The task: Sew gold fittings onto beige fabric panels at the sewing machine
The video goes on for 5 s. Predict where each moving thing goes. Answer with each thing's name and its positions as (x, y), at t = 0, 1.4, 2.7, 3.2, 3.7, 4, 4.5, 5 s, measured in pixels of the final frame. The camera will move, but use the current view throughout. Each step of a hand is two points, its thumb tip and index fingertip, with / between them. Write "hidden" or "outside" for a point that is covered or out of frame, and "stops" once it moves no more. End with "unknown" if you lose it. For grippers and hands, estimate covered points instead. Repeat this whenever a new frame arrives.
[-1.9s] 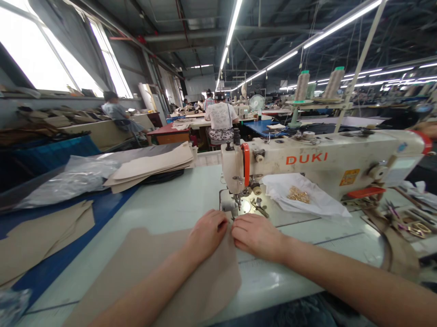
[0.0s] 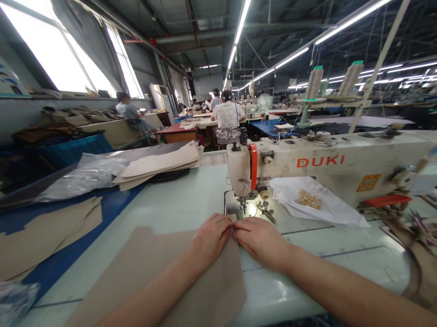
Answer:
beige fabric panel: (167, 280) (192, 249) (187, 254) (186, 253) (187, 251) (188, 251) (176, 276) (175, 299)
beige tab with gold fitting: (232, 221) (244, 208) (243, 212) (243, 212) (243, 211) (243, 210) (236, 220) (230, 234)
left hand: (230, 228)/(235, 232) (242, 211)/(247, 213) (240, 216)/(245, 213) (241, 217)/(245, 213) (240, 215)/(245, 212) (240, 216)/(245, 212) (231, 232)/(239, 223) outside/(205, 289)
right hand: (236, 240)/(235, 240) (248, 223)/(246, 223) (248, 228)/(248, 228) (249, 227)/(248, 228) (248, 224)/(248, 227) (248, 225)/(248, 228) (242, 240)/(241, 242) (246, 253)/(236, 252)

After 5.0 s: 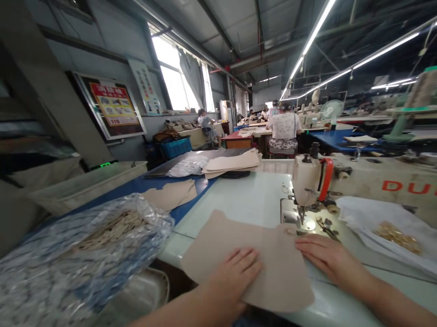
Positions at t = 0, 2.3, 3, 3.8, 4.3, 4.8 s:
beige fabric panel: (169, 195) (171, 194) (199, 214) (250, 251) (246, 255) (246, 255)
left hand: (259, 300)/(267, 264) (182, 189)/(180, 186) unknown
right hand: (305, 254)/(294, 250) (305, 244)/(299, 244) (305, 241)/(298, 243) (297, 265)/(287, 252) (302, 267)/(292, 253) (303, 266)/(293, 252)

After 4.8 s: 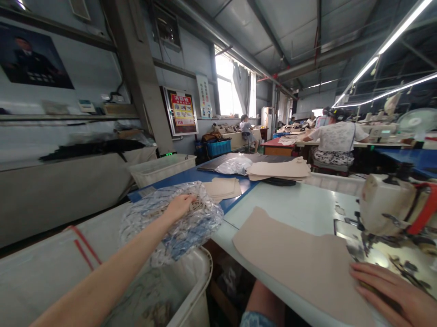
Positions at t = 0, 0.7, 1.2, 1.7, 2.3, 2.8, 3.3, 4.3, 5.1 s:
small beige strip: hidden (343, 228) (347, 227) (351, 228) (349, 229) (372, 251) (366, 247) (345, 234) (348, 237)
small gold ring fitting: hidden hidden hidden hidden hidden (404, 265) (376, 250) (354, 238) (351, 243)
right hand: (365, 297)/(351, 278) (365, 271)/(355, 265) outside outside outside (408, 268)/(402, 269) (381, 249)/(374, 253) (357, 238)/(359, 242) (351, 244)/(354, 245)

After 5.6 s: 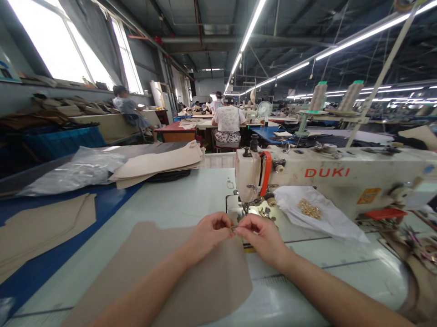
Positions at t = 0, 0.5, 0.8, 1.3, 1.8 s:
left hand: (234, 234)/(229, 232) (237, 230)/(231, 228) (233, 230)/(231, 228) (233, 230)/(237, 232) (228, 220)/(231, 218)
right hand: (238, 230)/(240, 235) (240, 229)/(243, 233) (239, 230)/(238, 226) (240, 231)/(239, 231) (243, 230)/(243, 233)

